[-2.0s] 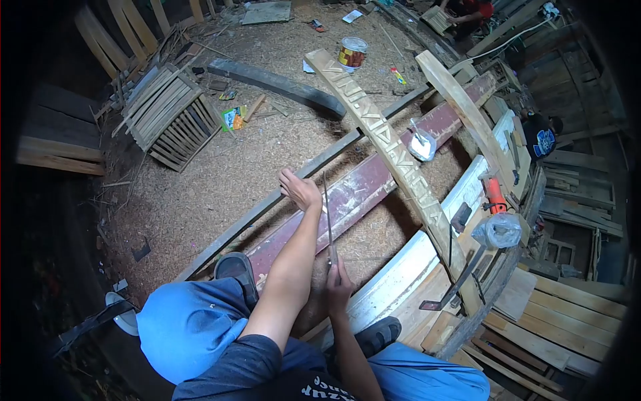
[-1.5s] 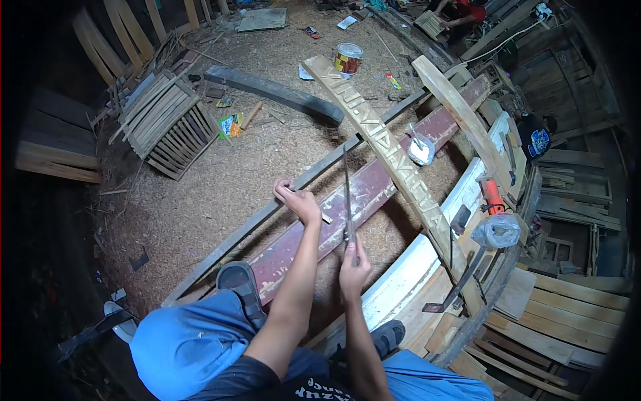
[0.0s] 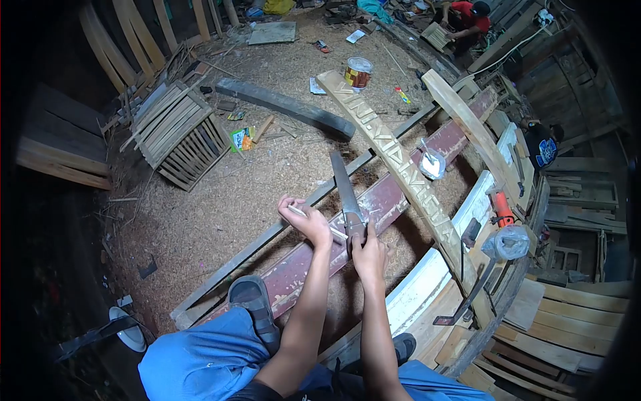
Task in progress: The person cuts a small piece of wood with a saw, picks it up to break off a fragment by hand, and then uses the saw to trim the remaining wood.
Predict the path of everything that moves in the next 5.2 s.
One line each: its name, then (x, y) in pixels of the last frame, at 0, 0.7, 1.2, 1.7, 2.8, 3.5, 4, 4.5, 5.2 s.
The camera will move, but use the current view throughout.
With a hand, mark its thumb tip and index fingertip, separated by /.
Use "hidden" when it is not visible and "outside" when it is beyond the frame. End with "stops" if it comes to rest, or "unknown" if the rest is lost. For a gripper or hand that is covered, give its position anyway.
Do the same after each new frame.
hand saw with dark handle: (350, 204) (406, 236) stops
thin pale wooden stick: (317, 223) (401, 206) (504, 251) (461, 256) (462, 267) (464, 249) (475, 261) (477, 269) (480, 275)
left hand: (303, 203)/(292, 195) (372, 173)/(354, 145) (502, 252)/(480, 252) (458, 259)/(432, 262) (466, 275)/(444, 271) (458, 251)/(462, 235) (471, 265)/(481, 242) (469, 275)/(471, 256) (479, 280)/(479, 260)
right hand: (356, 234)/(374, 214) (425, 224)/(425, 211) (528, 245)/(520, 230) (488, 247)/(475, 248) (510, 253)/(489, 261) (494, 250)/(486, 231) (509, 258)/(494, 249) (511, 268)/(496, 263) (511, 272)/(495, 264)

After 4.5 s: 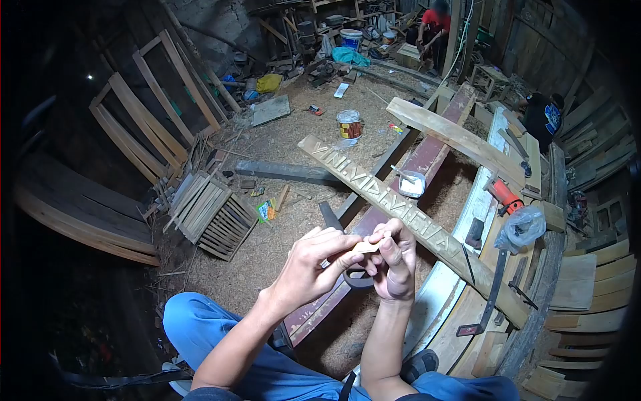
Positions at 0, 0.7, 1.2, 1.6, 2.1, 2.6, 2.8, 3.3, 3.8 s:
hand saw with dark handle: (344, 255) (344, 255) (344, 255) (344, 255) (344, 255) (344, 244) (347, 242) (344, 240) (343, 238)
thin pale wooden stick: (354, 249) (358, 254) (354, 241) (351, 239) (352, 238) (377, 244) (385, 252) (387, 248) (392, 248)
left hand: (358, 257)/(358, 242) (360, 258)/(363, 242) (355, 248)/(353, 233) (354, 247)/(348, 233) (355, 242)/(357, 235) (342, 229)/(334, 218) (348, 247)/(343, 230) stops
right hand: (386, 239)/(375, 240) (392, 244)/(381, 242) (385, 232)/(371, 231) (378, 229)/(365, 214) (364, 228)/(351, 229) (368, 234)/(370, 235) (371, 242)/(374, 241) (373, 247)/(371, 243) (374, 241)/(373, 238)

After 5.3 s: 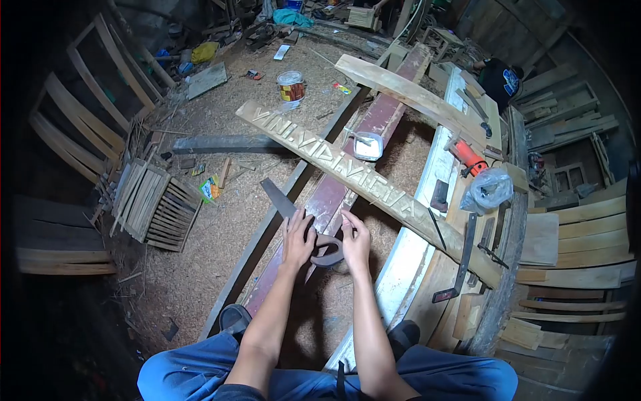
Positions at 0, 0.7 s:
small pale wood fragment: (345, 215) (365, 208)
left hand: (314, 227)/(312, 214) (331, 223)/(331, 213)
right hand: (344, 217)/(342, 209) (363, 211)/(367, 201)

